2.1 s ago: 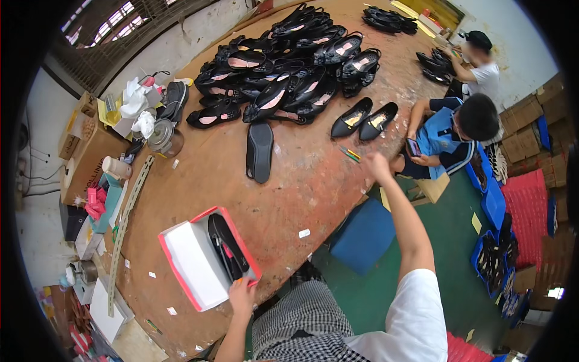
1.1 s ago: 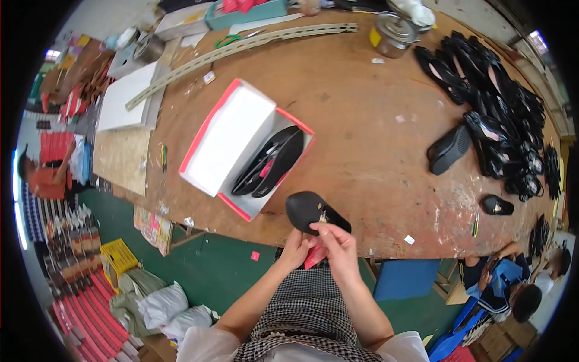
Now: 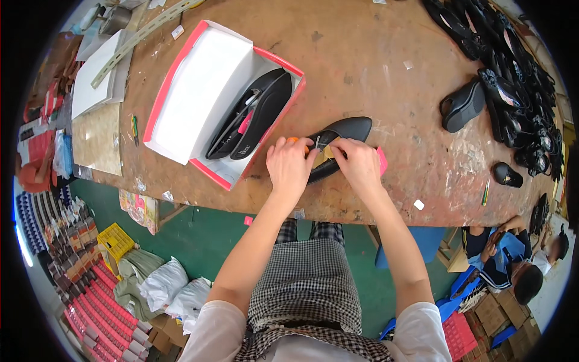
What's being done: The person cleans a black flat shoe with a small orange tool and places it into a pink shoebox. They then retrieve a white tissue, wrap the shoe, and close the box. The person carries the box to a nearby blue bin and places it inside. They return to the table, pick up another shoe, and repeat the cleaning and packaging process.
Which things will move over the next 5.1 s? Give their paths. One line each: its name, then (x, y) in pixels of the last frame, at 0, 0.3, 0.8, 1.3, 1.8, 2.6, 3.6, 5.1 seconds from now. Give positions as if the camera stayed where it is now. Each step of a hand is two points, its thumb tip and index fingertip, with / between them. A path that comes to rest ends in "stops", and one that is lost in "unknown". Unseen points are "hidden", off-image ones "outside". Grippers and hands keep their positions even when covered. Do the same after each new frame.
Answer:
black flat shoe with bare tan footbed: (333, 145) (333, 145) (333, 145) (333, 145) (333, 145) (333, 145) (333, 145) (324, 153)
pink hang tag: (381, 161) (381, 162) (380, 161) (381, 161) (381, 163) (319, 175) (325, 171) (314, 105)
left hand: (313, 152)/(308, 144) (317, 147)/(309, 144) (312, 146)/(309, 146) (312, 148)/(309, 146) (308, 149)/(305, 150) (306, 158)/(306, 154) (312, 157)/(312, 154) (301, 148)/(297, 141)
right hand: (336, 147)/(338, 147) (336, 145)/(338, 143) (335, 144)/(334, 142) (333, 146)/(332, 143) (333, 152)/(332, 147) (325, 157)/(328, 156) (326, 156)/(328, 155) (376, 119)/(375, 112)

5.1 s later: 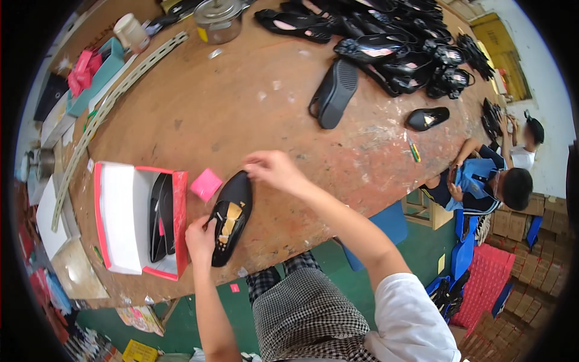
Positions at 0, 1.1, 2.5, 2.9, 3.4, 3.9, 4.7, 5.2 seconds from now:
pink shoebox with white interior: (141, 220) (141, 220) (141, 220) (141, 220) (115, 230) (112, 233) (118, 244) (118, 244)
black flat shoe with bare tan footbed: (230, 217) (221, 179) stops
black flat shoe with gold ornament: (427, 119) (245, 246) (240, 244) (237, 248) (231, 252) (200, 273) (157, 295) (157, 295)
black flat shoe with stuffing and pink tag: (157, 219) (157, 219) (157, 219) (157, 219) (109, 222) (118, 246) (113, 268) (113, 268)
black insole with white logo: (167, 214) (167, 214) (167, 214) (167, 214) (127, 191) (145, 220) (148, 200) (250, 290)
left hand: (214, 220)/(209, 216) (236, 261)/(232, 245) (156, 274)/(158, 264) (145, 274)/(142, 268) (108, 256)/(107, 244) (135, 270)/(135, 266) (139, 233)/(131, 225) (213, 297)/(208, 289)
right hand: (250, 167)/(249, 160) (268, 238)/(263, 229) (257, 256)/(256, 244) (255, 252)/(256, 246) (259, 249)/(261, 242) (244, 257)/(242, 248) (236, 258)/(232, 248) (243, 296)/(206, 293)

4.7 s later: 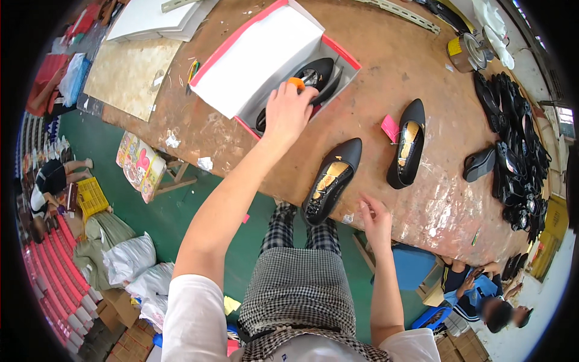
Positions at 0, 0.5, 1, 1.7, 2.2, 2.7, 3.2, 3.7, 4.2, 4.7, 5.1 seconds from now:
black flat shoe with gold ornament: (331, 181) (331, 181) (331, 181) (325, 164) (328, 163) (336, 153) (334, 146) (332, 147) (336, 165) (321, 181) (327, 185)
black insole with white logo: (326, 89) (342, 237) (352, 194) (323, 168) (324, 167) (337, 160) (336, 157) (336, 154) (337, 170) (322, 188) (326, 181)
left hand: (308, 102)/(312, 88) (317, 218)/(315, 207) (319, 195)/(325, 199) (283, 193)/(280, 186) (297, 196)/(296, 183) (355, 204)/(348, 178) (362, 196)/(352, 170) (357, 194)/(347, 171) (309, 203)/(316, 190) (304, 195)/(307, 162) (307, 188)/(305, 156)
right hand: (363, 204)/(363, 193) (362, 239)/(344, 212) (365, 205)/(354, 168) (327, 174)/(320, 168) (337, 177)/(328, 164) (346, 134)/(338, 119) (333, 160)/(331, 138) (308, 177)/(328, 155) (326, 202)/(326, 175) (318, 210)/(303, 188) (347, 210)/(332, 185)

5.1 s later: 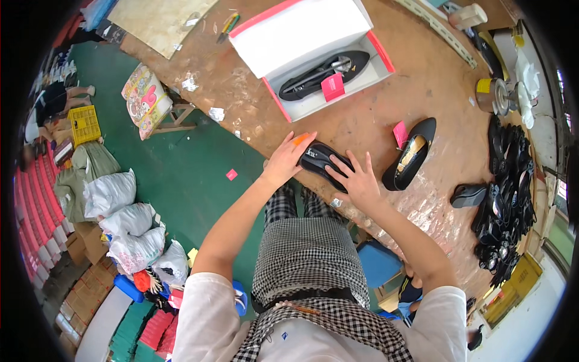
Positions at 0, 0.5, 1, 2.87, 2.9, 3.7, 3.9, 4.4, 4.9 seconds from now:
pink shoebox with white interior: (312, 56) (311, 53) (147, 41) hidden hidden hidden hidden hidden hidden
black flat shoe with gold ornament: (329, 167) (329, 161) (285, 173) hidden hidden hidden hidden hidden hidden
black flat shoe with stuffing and pink tag: (324, 76) (321, 77) (165, 46) hidden hidden hidden hidden hidden hidden
left hand: (306, 164)/(314, 134) (280, 110)/(284, 105) (152, 94)/(153, 91) (159, 259)/(163, 257) (161, 258)/(165, 255) (150, 267)/(157, 266) (158, 276)/(167, 277) (151, 273)/(156, 274) (137, 264)/(141, 264)
right hand: (337, 195)/(329, 168) (332, 176)/(330, 169) (297, 192)/(292, 186) (92, 219)/(94, 219) (92, 222)/(94, 222) (137, 218)/(140, 215) (142, 206)/(143, 202) (126, 226)/(128, 222) (90, 214)/(91, 211)

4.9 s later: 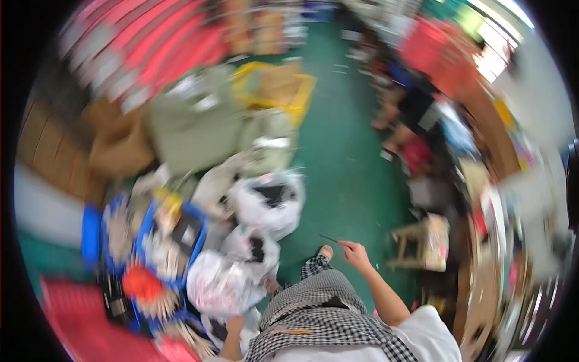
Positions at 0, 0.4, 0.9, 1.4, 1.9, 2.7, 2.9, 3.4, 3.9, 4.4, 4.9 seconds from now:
black flat shoe with gold ornament: hidden (488, 244) (488, 244) (488, 244) (488, 244) (488, 244) (488, 244) (488, 244) (485, 237) (498, 218) (497, 218)
black insole with white logo: hidden hidden hidden hidden hidden (493, 242) (493, 242) (493, 242) (486, 238) (492, 228) (498, 217)
thin black shoe support stick: (331, 239) (414, 277) (450, 251) (479, 242) (489, 246) (488, 261) stops
white tissue paper sheet: hidden (502, 226) (502, 226) (502, 226) (502, 226) (502, 226) (507, 233) (502, 230) (499, 229) (508, 213) (507, 214)
left hand: (244, 317)/(241, 318) (282, 256)/(277, 260) (395, 195)/(391, 199) (470, 182)/(465, 185) (478, 206)/(473, 203) (495, 227)/(497, 225) (501, 235)/(501, 237) (499, 231)/(496, 234) (491, 231)/(484, 238) (502, 212)/(500, 215) (503, 210)/(498, 217)
right hand: (345, 247)/(340, 243) (442, 261)/(432, 267) (449, 257)/(443, 260) (481, 243)/(476, 241) (490, 246)/(486, 245) (487, 261)/(490, 263) (501, 244)/(497, 245) (494, 233)/(498, 234) (494, 236)/(495, 233) (502, 219)/(504, 217) (503, 217)/(506, 220)

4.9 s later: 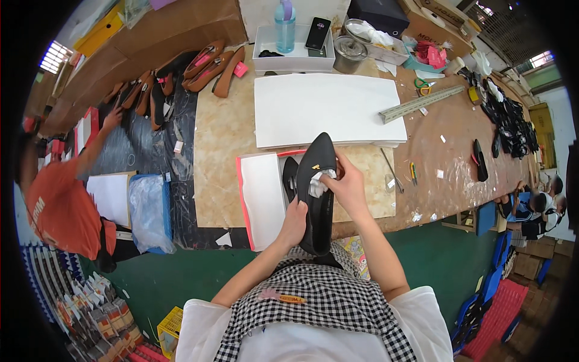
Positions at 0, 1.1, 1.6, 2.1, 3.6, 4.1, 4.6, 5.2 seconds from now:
pink shoebox with white interior: (276, 199) (276, 199) (276, 199) (276, 199) (276, 199) (288, 192) (236, 205) (215, 199)
black flat shoe with gold ornament: (317, 192) (272, 181) (266, 181) (260, 185) (349, 194) stops
black flat shoe with stuffing and pink tag: (290, 177) (290, 177) (290, 177) (290, 177) (290, 177) (303, 190) (358, 173) (360, 193)
black insole with white logo: (317, 213) (278, 196) (272, 198) (272, 200) hidden hidden hidden hidden
thin black shoe support stick: (392, 170) (352, 167) (268, 182) (249, 181) hidden hidden hidden hidden
white tissue paper sheet: (319, 184) (266, 165) (257, 170) (246, 173) hidden hidden hidden hidden
left hand: (302, 196)/(313, 189) (249, 188)/(279, 180) (247, 193)/(265, 180) (243, 200)/(263, 187) (187, 192)/(188, 191) (262, 210)/(259, 200) (219, 233)/(216, 225) (207, 226)/(197, 222)
right hand: (321, 179)/(330, 150) (357, 185)/(357, 177) (289, 199)/(281, 194) (271, 191)/(270, 183) (352, 201)/(360, 180) (301, 218)/(310, 192) (361, 205)/(363, 191) (356, 203)/(363, 185)

